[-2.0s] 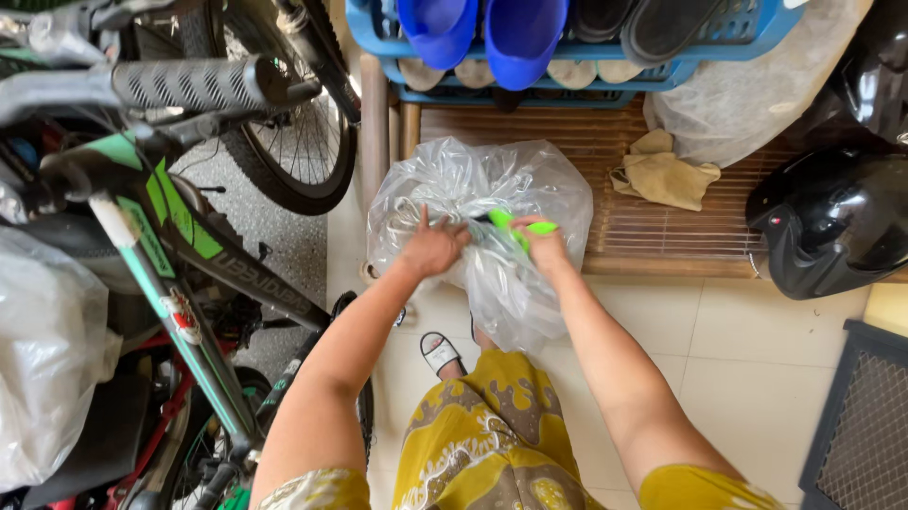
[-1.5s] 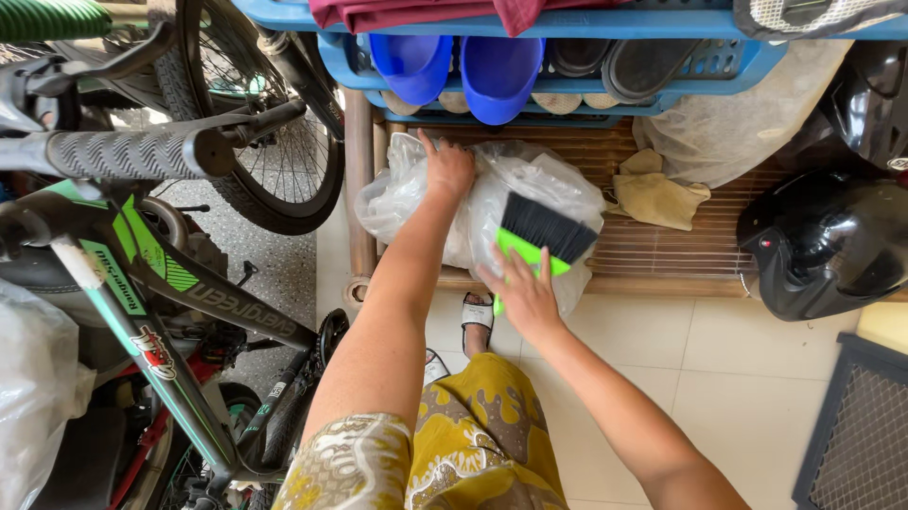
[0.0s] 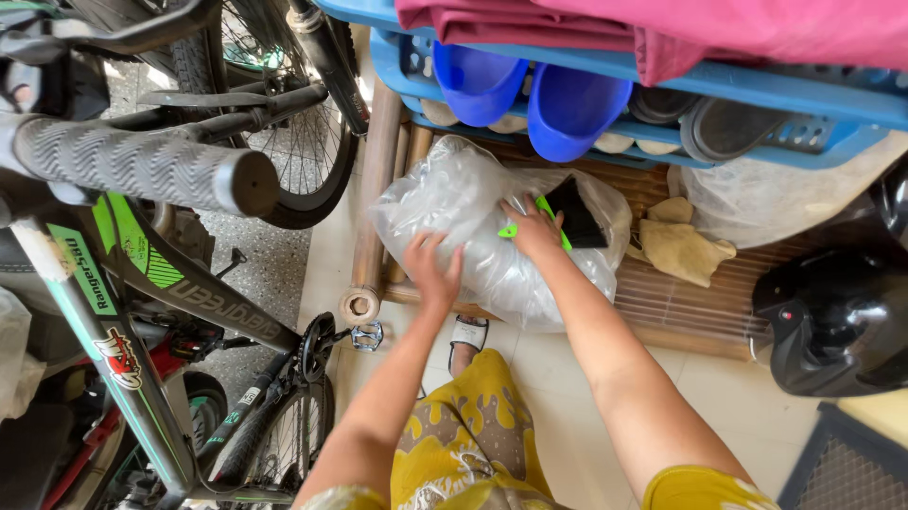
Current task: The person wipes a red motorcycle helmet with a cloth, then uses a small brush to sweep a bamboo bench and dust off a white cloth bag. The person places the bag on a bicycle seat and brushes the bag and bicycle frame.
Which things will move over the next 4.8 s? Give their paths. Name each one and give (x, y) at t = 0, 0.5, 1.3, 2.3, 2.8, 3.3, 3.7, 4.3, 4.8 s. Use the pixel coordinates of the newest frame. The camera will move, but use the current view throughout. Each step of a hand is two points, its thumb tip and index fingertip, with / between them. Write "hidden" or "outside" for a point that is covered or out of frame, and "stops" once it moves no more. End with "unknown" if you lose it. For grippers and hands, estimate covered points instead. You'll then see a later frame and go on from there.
translucent white stuffed bag: (490, 234) (502, 271) (185, 452) outside outside outside outside outside outside
green hand brush with black bristles: (556, 220) (559, 293) (317, 451) outside outside (43, 467) outside outside outside
left hand: (460, 250)/(442, 234) (422, 251)/(455, 240) outside/(105, 451) outside outside outside outside outside outside
right hand: (513, 239)/(502, 204) (510, 262)/(509, 256) (266, 452)/(253, 414) outside outside outside/(18, 491) outside outside outside

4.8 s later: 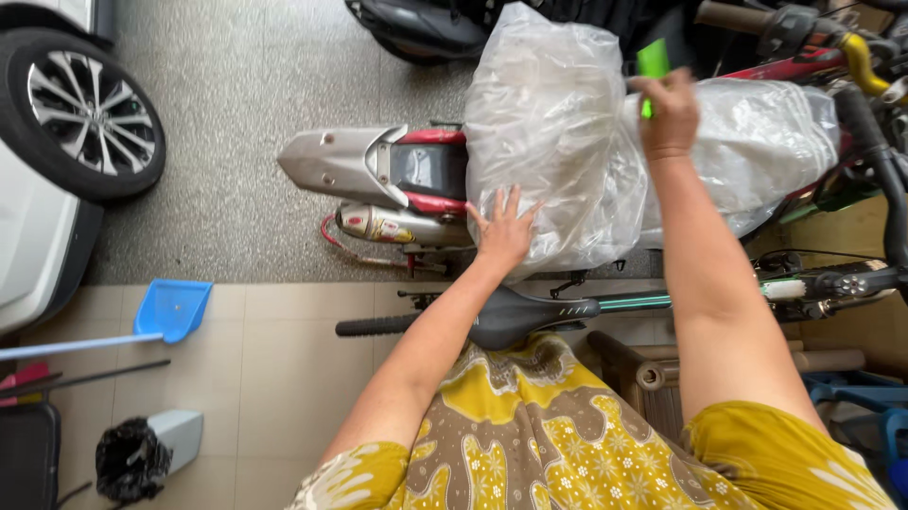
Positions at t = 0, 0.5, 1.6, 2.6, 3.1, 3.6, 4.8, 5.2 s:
green hand brush with black bristles: (654, 64) (506, 315) (491, 359) (317, 203) (284, 231) (358, 233) (411, 118) (252, 218)
left hand: (536, 225)/(541, 200) (454, 278)/(446, 259) (408, 318)/(428, 305) (275, 277)/(299, 264) (257, 287)/(282, 276) (272, 291)/(297, 281) stops
right hand: (646, 93)/(631, 82) (522, 308)/(516, 301) (505, 358)/(492, 356) (324, 233)/(333, 243) (299, 221)/(293, 215) (364, 253)/(363, 252) (415, 100)/(417, 97) (265, 213)/(260, 206)

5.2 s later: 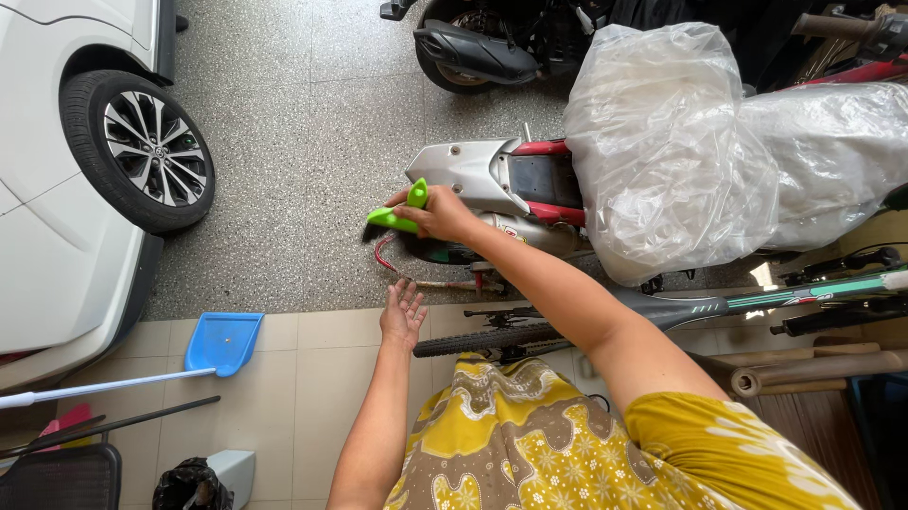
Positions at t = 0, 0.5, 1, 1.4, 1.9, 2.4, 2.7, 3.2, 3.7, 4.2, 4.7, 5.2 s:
green hand brush with black bristles: (396, 217) (430, 249) (472, 246) (511, 279) (901, 319) outside (811, 325) outside outside outside outside outside
left hand: (389, 289)/(402, 281) (391, 281)/(404, 273) (418, 264)/(432, 260) (438, 247)/(440, 242) (624, 267)/(625, 249) (711, 300)/(686, 264) (797, 313)/(786, 275) (846, 317)/(846, 281) (812, 306)/(817, 271) (857, 291)/(867, 257) (900, 199)/outside outside
right hand: (409, 212)/(403, 205) (444, 242)/(434, 224) (494, 262)/(491, 247) (528, 271)/(520, 263) (875, 325)/(882, 320) outside (819, 345)/(813, 334) outside outside outside outside outside

